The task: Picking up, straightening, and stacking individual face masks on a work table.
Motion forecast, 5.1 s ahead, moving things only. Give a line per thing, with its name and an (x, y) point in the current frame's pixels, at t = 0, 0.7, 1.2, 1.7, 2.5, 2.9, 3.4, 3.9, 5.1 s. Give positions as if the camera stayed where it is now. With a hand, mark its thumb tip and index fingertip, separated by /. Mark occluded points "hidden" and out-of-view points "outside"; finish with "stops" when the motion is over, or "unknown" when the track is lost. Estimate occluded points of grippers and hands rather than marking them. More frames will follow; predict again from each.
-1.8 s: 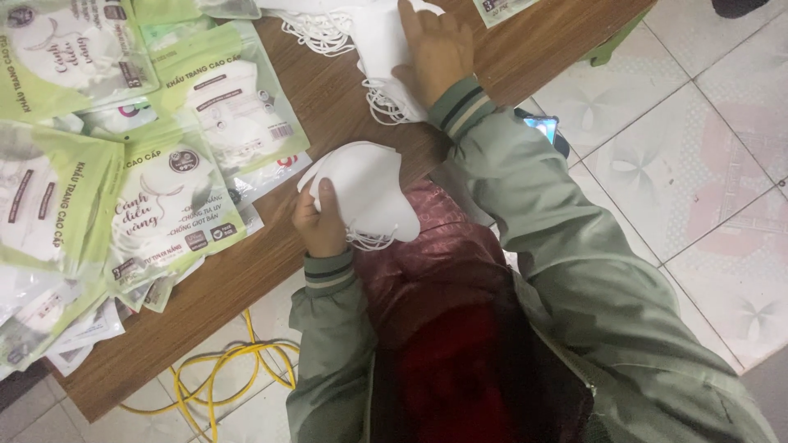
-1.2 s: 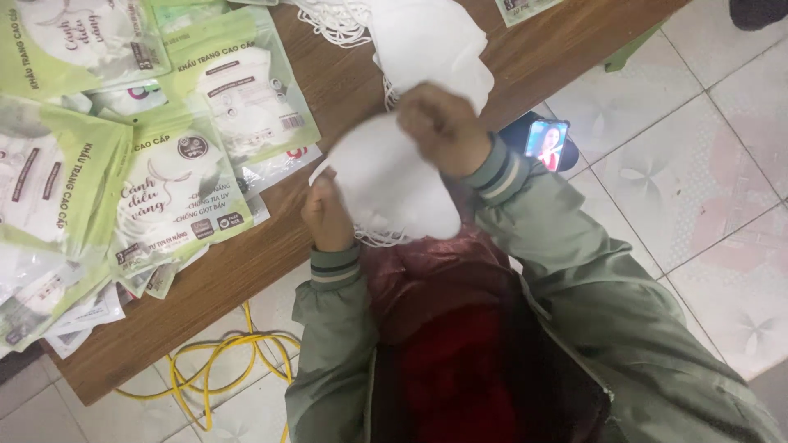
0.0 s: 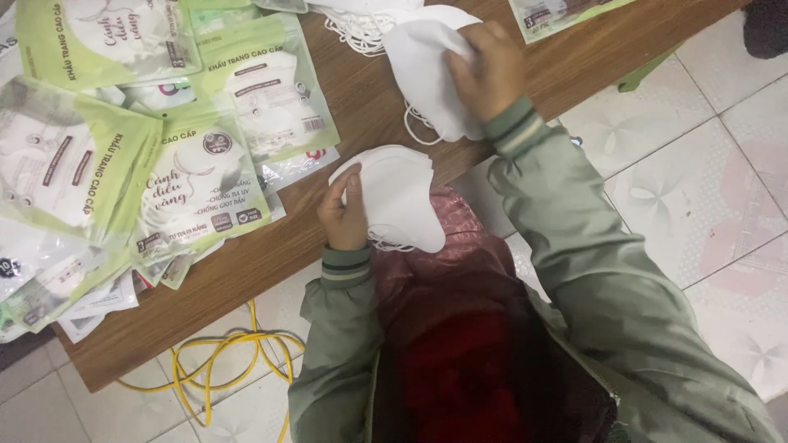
stack of white face masks: (390, 199) (390, 198) (390, 197) (393, 196) (388, 200) (372, 218) (361, 201) (354, 162) (338, 172)
white face mask: (431, 76) (394, 196) (395, 196) (397, 195) hidden hidden hidden hidden hidden
white face mask: hidden (449, 51) (434, 55) (428, 67) (393, 199) hidden hidden hidden hidden
left hand: (353, 179)/(357, 167) (357, 178)/(354, 165) (359, 178)/(356, 165) (356, 177)/(344, 159) (344, 181)/(320, 160) (313, 191)/(316, 167) (353, 195)/(329, 173) (382, 215)/(342, 188) (320, 172)/(332, 157)
right hand: (448, 53)/(456, 39) (428, 99)/(429, 104) (434, 58)/(449, 1) (448, 26)/(446, 17) (415, 161)/(399, 152) (387, 192)/(382, 186) (370, 181)/(357, 153) (375, 184)/(385, 138) (391, 164)/(378, 137)

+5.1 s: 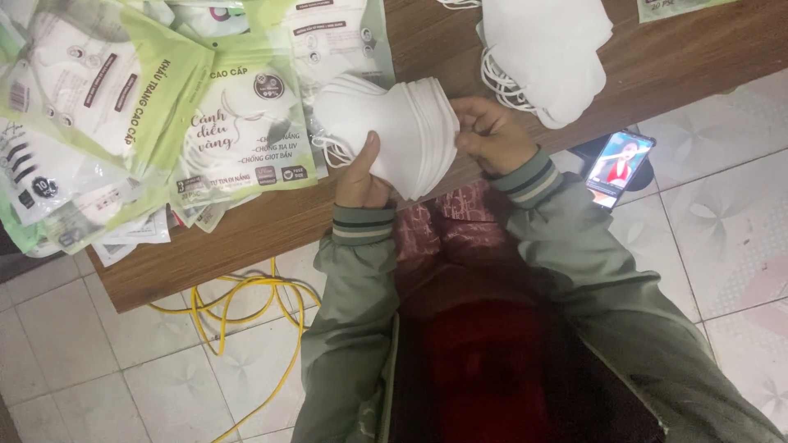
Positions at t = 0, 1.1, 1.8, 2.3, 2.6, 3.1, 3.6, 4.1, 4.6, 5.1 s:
right hand: (451, 137)/(442, 102) (450, 127)/(446, 101) (460, 119)/(446, 104) (456, 120)/(446, 105) (447, 135)/(450, 87) (447, 131)/(443, 107) (444, 136)/(438, 111) (448, 130)/(441, 109) (443, 137)/(438, 108) (443, 139)/(440, 98)

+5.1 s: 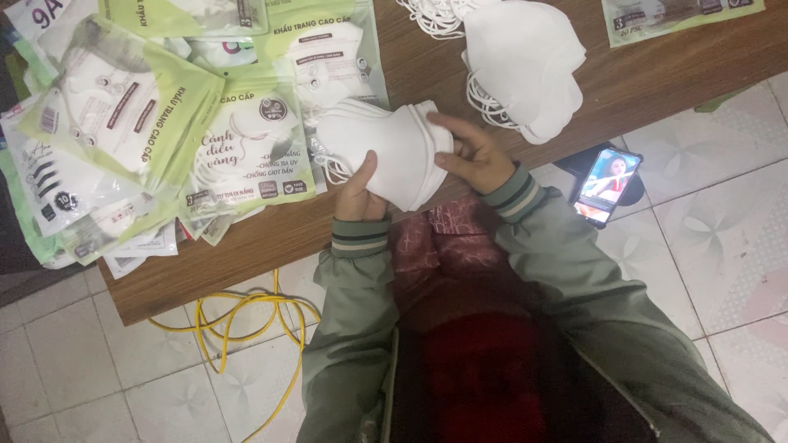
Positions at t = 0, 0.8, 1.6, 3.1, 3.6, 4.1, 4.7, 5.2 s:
stack of white face masks: (385, 151) (409, 151) (409, 131) (400, 126) (244, 184) (413, 161) (476, 185) (505, 172)
green and clear mask pouch: hidden hidden hidden hidden (458, 136) (420, 88) (409, 103) (380, 125)
left hand: (375, 152)/(379, 133) (412, 149)/(398, 138) (430, 163)/(399, 150) (412, 156)/(369, 139) (301, 209)/(242, 217) (416, 207)/(388, 181) (408, 204)/(404, 159) (389, 184)/(397, 166)
right hand: (435, 158)/(432, 120) (442, 151)/(442, 112) (451, 142)/(462, 99) unknown

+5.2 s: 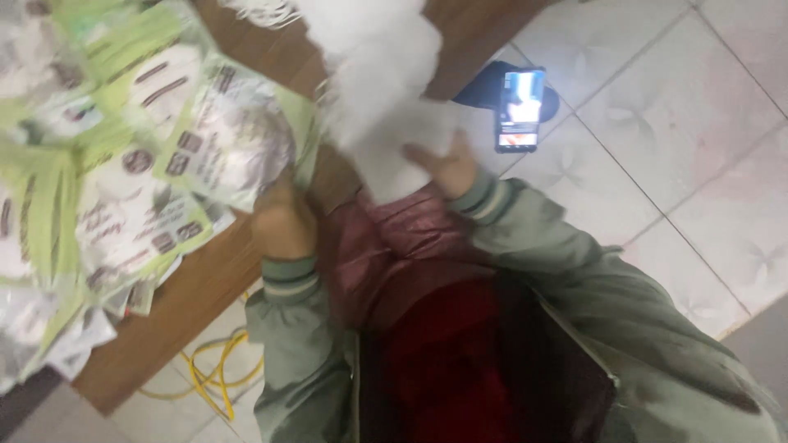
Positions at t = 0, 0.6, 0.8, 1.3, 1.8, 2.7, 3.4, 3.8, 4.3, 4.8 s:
stack of white face masks: (392, 138) (354, 218) (345, 234) (363, 249) (380, 205) (365, 167) (291, 181) (313, 193) hidden hidden
green and clear mask pouch: (244, 138) (270, 167) (275, 169) (281, 173) (264, 174) (274, 157) (296, 172) (320, 184) (238, 180) (14, 190)
white face mask: (376, 37) (376, 37) (376, 37) (376, 37) (376, 37) (376, 37) (376, 37) (376, 37) (376, 37) (358, 25)
left hand: (290, 190)/(289, 170) (331, 185)/(328, 182) (331, 188)/(330, 188) (259, 199)/(249, 183) (279, 195)/(278, 176) (315, 184)/(310, 164) (359, 191)/(362, 168) (310, 211)/(248, 195) (244, 243)/(236, 234) (110, 217)/(90, 196)
right hand: (388, 147)/(399, 117) (401, 209)/(380, 189) (363, 211)/(329, 190) (370, 227)/(349, 220) (396, 183)/(376, 175) (364, 152)/(356, 104) (350, 180)/(331, 175) (353, 168)/(337, 158) (361, 139)/(353, 122) (387, 25)/(382, 13)

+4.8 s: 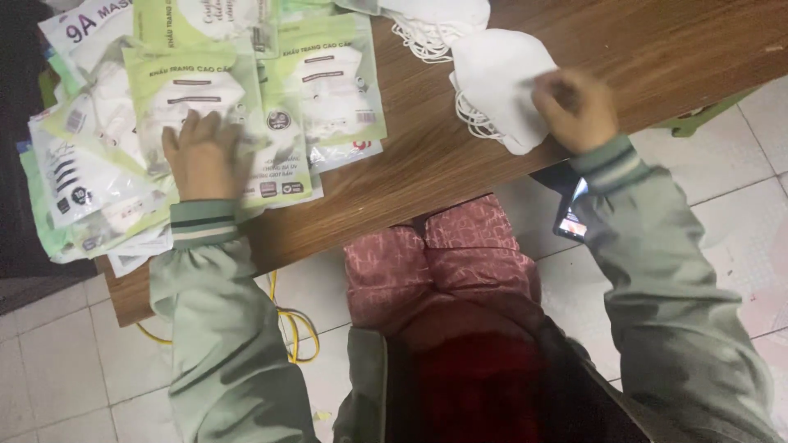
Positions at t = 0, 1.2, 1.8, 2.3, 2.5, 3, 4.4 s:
green and clear mask pouch: (195, 108) (236, 112) stops
white face mask: (505, 84) (434, 186) (432, 175) hidden hidden hidden hidden
white face mask: hidden (510, 86) (511, 84) (439, 174) (436, 180) (434, 176) (426, 178)
white face mask: hidden hidden hidden (508, 90) (508, 90) (504, 90) (492, 120)
left hand: (245, 156)/(240, 135) (411, 161)/(417, 157) (400, 155)/(408, 165) (396, 155)/(407, 149) stops
right hand: (534, 91)/(534, 81) (508, 87)/(514, 63) (526, 57)/(532, 43) (460, 149)/(466, 147) (452, 154)/(459, 153) (506, 91)/(538, 40) (511, 79)/(521, 72)

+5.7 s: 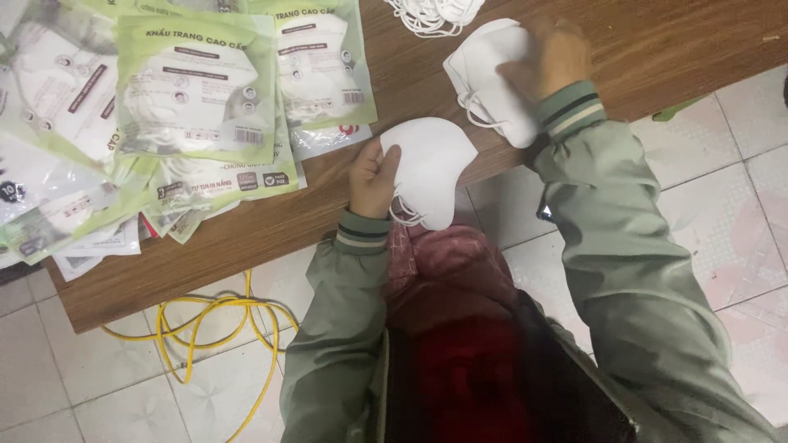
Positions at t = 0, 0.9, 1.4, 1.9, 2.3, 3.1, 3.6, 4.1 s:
white face mask: (495, 74) (427, 171) (431, 174) (430, 175) (431, 175) hidden hidden hidden
white face mask: hidden (503, 70) (489, 73) (489, 76) (508, 64) (434, 180) stops
left hand: (396, 149)/(396, 134) (398, 149)/(395, 131) (400, 154)/(408, 144) (399, 154)/(408, 143) (399, 155)/(408, 144) (400, 152)/(408, 151) (400, 152)/(406, 163) (399, 152)/(407, 158)
right hand: (501, 66)/(521, 30) (444, 120)/(451, 110) (490, 71)/(507, 2) (488, 68)/(505, 48) (509, 38)/(523, 36) (463, 105)/(470, 99) (511, 62)/(529, 47) (510, 66)/(535, 30)

